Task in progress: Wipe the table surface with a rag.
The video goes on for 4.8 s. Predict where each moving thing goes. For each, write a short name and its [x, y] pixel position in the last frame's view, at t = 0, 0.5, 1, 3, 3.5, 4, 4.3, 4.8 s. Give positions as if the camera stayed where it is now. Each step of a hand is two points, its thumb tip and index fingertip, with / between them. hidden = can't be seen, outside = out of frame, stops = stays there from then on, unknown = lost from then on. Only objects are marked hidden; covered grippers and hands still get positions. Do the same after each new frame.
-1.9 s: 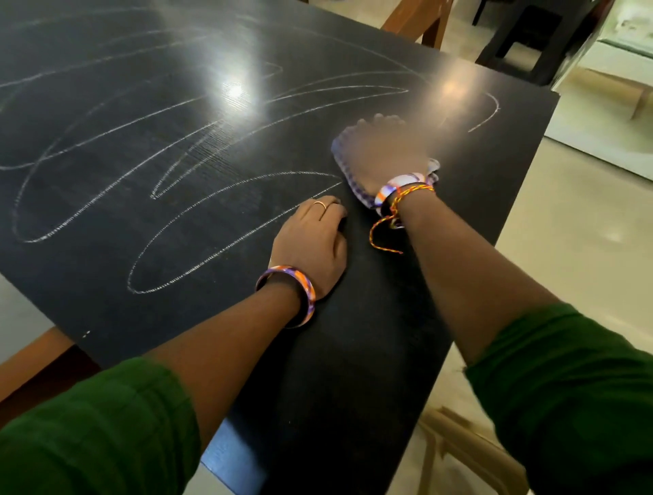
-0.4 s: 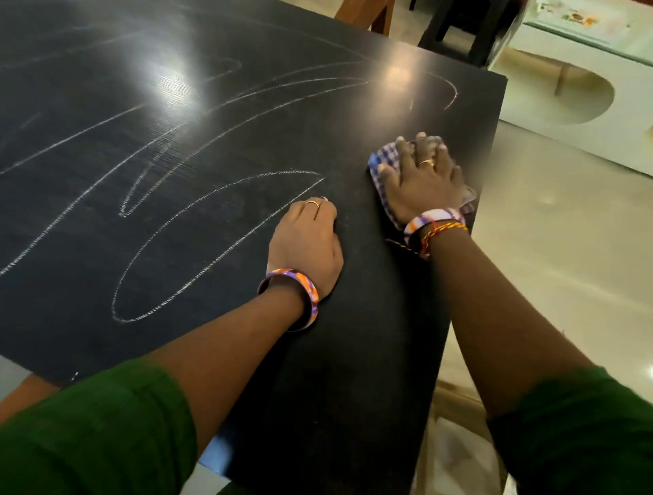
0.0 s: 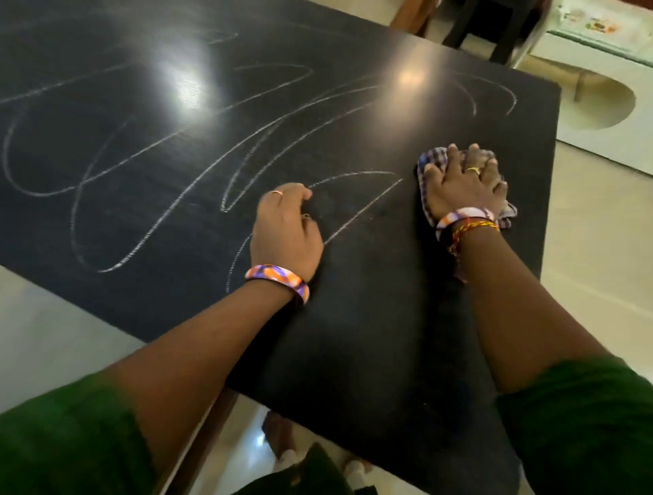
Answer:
checkered cloth rag: [459, 188] [445, 203] [347, 205] hidden hidden [271, 375] [272, 385] [396, 458]
left hand: [287, 213]/[292, 190] [203, 247]/[216, 214] [209, 247]/[220, 213] unknown
right hand: [424, 166]/[445, 143] [411, 183]/[435, 161] [326, 192]/[344, 162] unknown

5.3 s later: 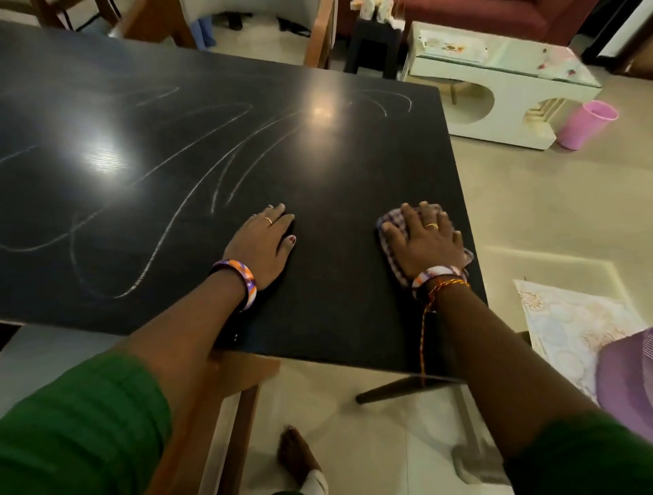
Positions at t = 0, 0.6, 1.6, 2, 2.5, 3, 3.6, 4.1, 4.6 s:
checkered cloth rag: [420, 243] [358, 214] [266, 196] [164, 265] [147, 285] [93, 258] [92, 262] [25, 256] outside
left hand: [289, 232]/[288, 207] [272, 224]/[285, 210] outside/[9, 316] outside/[10, 311] outside/[12, 306] outside outside outside/[3, 307] outside
right hand: [389, 225]/[405, 203] [327, 205]/[334, 178] [231, 197]/[235, 168] [126, 288]/[109, 250] [108, 310]/[85, 272] [41, 282]/[26, 251] [38, 289]/[23, 253] outside outside

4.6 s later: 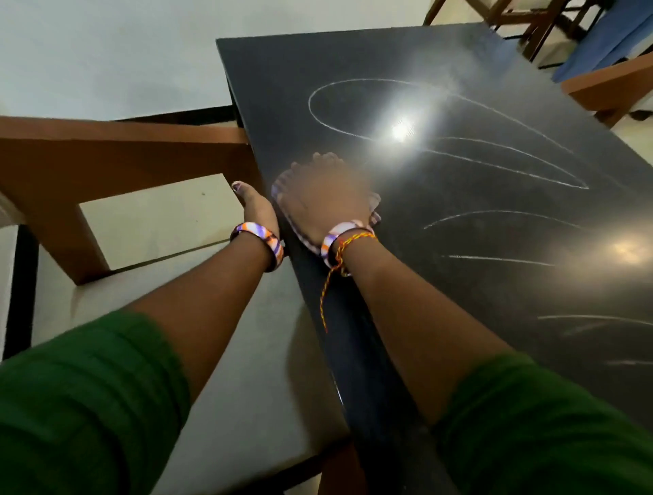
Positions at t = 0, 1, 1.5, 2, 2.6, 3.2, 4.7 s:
checkered cloth rag: [322, 201] [489, 237] [526, 287] [576, 378] [575, 396] [563, 342] outside
left hand: [244, 179]/[274, 203] [270, 174]/[286, 199] [285, 183]/[266, 180] [432, 311]/[427, 270] [440, 317]/[435, 272] [441, 317]/[435, 272] [494, 256]/[478, 217]
right hand: [286, 194]/[298, 163] [465, 204]/[498, 195] [494, 255]/[525, 240] [545, 341]/[577, 319] [541, 353]/[576, 328] [529, 308]/[552, 290] outside

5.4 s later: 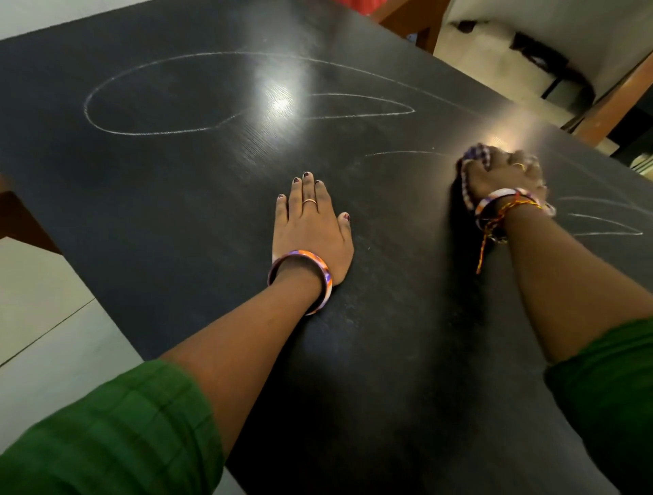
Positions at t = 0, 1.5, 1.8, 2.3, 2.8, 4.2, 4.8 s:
checkered cloth rag: [500, 184] outside outside outside outside outside outside
left hand: [340, 209]/[315, 174] [363, 300]/[344, 256] [422, 365]/[400, 312] outside/[474, 433] outside/[501, 450] [639, 308]/[591, 273] [636, 291]/[584, 272]
right hand: [468, 154]/[470, 157] outside [530, 478]/[548, 413] outside outside outside outside

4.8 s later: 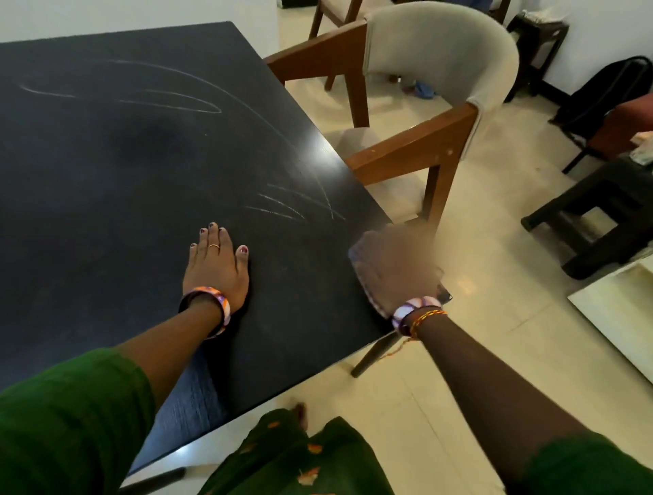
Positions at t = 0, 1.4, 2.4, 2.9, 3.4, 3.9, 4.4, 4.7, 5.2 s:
checkered cloth rag: [394, 269] [300, 258] [362, 309] [185, 398] outside [249, 181] [322, 212] [359, 209] [371, 206]
left hand: [240, 247]/[218, 226] [229, 303]/[185, 293] [296, 414]/[261, 374] outside outside [25, 382]/outside [250, 266]/[207, 261] [327, 244]/[291, 237] [323, 244]/[288, 240]
right hand: [358, 261]/[370, 229] [275, 276]/[252, 247] [358, 362]/[331, 327] [169, 467]/[111, 450] outside [220, 189]/[222, 164] [301, 228]/[276, 205] [354, 230]/[320, 211] [365, 224]/[330, 208]

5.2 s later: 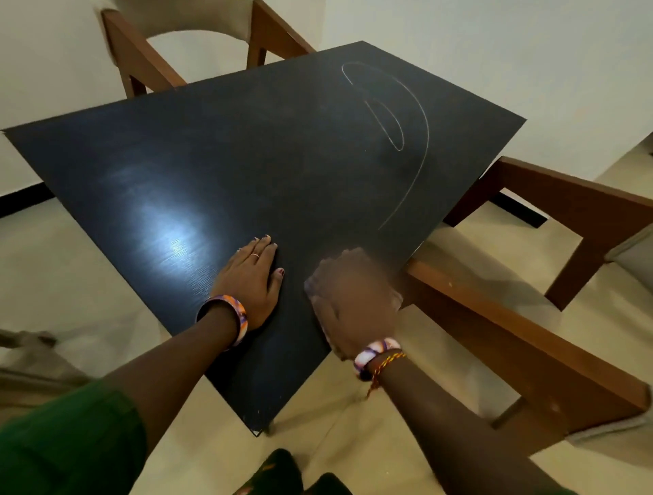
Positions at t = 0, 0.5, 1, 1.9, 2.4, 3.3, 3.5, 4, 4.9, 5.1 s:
checkered cloth rag: [351, 296] [400, 238] [422, 218] [408, 190] [410, 174] [432, 168] [396, 156] [394, 146] [335, 127] [338, 113]
left hand: [280, 263]/[272, 234] [290, 251]/[279, 223] [353, 190]/[340, 172] [358, 177]/[340, 158] [350, 175]/[324, 161] [344, 172]/[321, 155] [322, 159]/[301, 144] [295, 143]/[269, 129] [274, 136]/[251, 122] [238, 123]/[216, 112]
right hand: [317, 293]/[326, 256] [375, 224]/[382, 202] [399, 210]/[399, 188] [386, 187]/[383, 168] [388, 169]/[389, 152] [408, 157]/[412, 144] [368, 146]/[374, 132] [375, 133]/[387, 123] [319, 121]/[320, 107] [309, 109]/[314, 99]

